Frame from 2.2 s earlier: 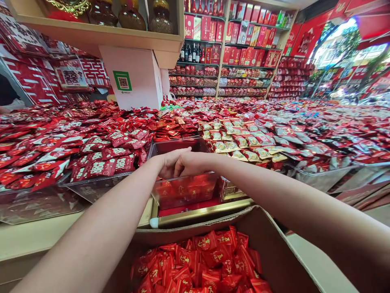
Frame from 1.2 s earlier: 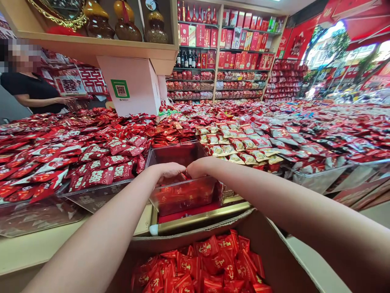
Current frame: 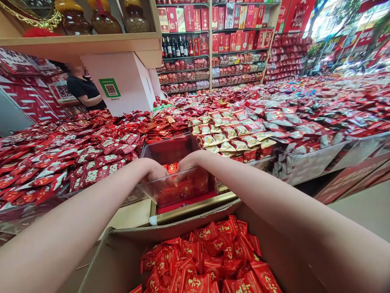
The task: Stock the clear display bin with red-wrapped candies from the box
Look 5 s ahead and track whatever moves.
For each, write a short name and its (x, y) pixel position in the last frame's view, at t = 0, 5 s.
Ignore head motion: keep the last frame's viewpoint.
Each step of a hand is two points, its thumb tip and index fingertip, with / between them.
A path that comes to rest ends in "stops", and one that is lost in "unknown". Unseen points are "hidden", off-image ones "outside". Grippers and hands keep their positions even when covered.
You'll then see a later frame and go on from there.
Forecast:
left hand: (164, 198)/(164, 189) (190, 181)/(192, 180)

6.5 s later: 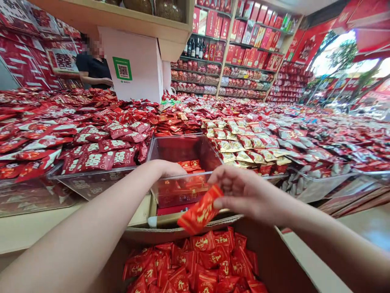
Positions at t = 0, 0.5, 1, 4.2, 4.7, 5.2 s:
red candy packet with gold lettering: (200, 212) (192, 149) (189, 161) (179, 170) hidden hidden
left hand: (187, 187)/(186, 190) (189, 188)/(181, 190) (193, 172)/(185, 169) (180, 185)/(176, 187) unknown
right hand: (216, 205)/(211, 189) (197, 145)/(195, 141) (194, 156)/(190, 153) (185, 172)/(177, 170) (183, 175)/(175, 174) (197, 176)/(193, 173)

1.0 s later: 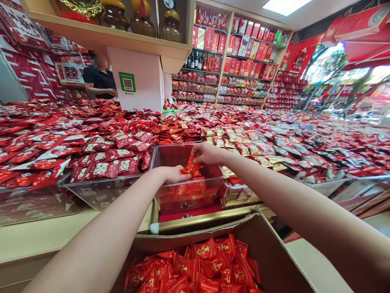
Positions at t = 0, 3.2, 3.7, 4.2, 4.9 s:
red candy packet with gold lettering: (191, 168) (181, 177) hidden hidden hidden
left hand: (195, 179)/(186, 176) (183, 192)/(178, 193) unknown
right hand: (195, 163)/(192, 160) (187, 179)/(179, 176) (185, 182)/(178, 180) (198, 182)/(195, 180) (204, 183)/(205, 184)

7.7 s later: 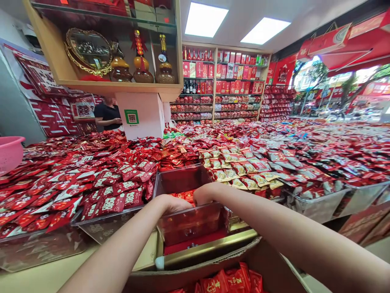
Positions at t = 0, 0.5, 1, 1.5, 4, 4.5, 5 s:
right hand: (204, 216)/(201, 211) (204, 214)/(201, 209) (203, 205)/(200, 204) (202, 209)/(199, 206) unknown

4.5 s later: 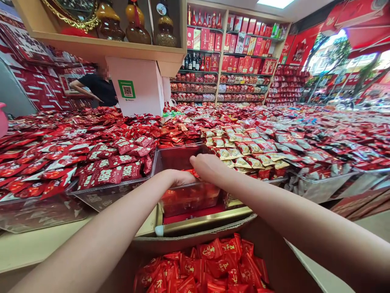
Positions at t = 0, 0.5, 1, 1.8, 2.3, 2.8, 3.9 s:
red candy packet with gold lettering: hidden hidden hidden (217, 181) (166, 160) (166, 176) hidden
right hand: (197, 163)/(195, 164) (218, 273)/(210, 275) (205, 287)/(201, 279) (218, 186)/(213, 179) (169, 162)/(169, 160) (170, 185)/(171, 179) (226, 291)/outside

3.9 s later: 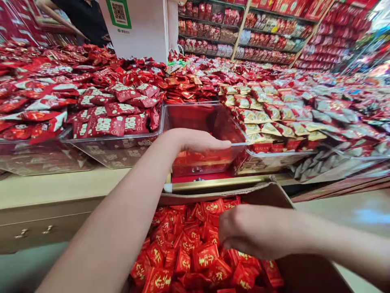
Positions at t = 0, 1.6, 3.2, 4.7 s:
red candy packet with gold lettering: hidden (233, 131) (181, 134) hidden
left hand: (232, 146)/(223, 149) (225, 140)/(218, 148) (218, 133)/(213, 148) (216, 143)/(212, 145)
right hand: (234, 243)/(235, 256) (251, 114)/(237, 113) (180, 143)/(181, 134) (228, 209)/(222, 208)

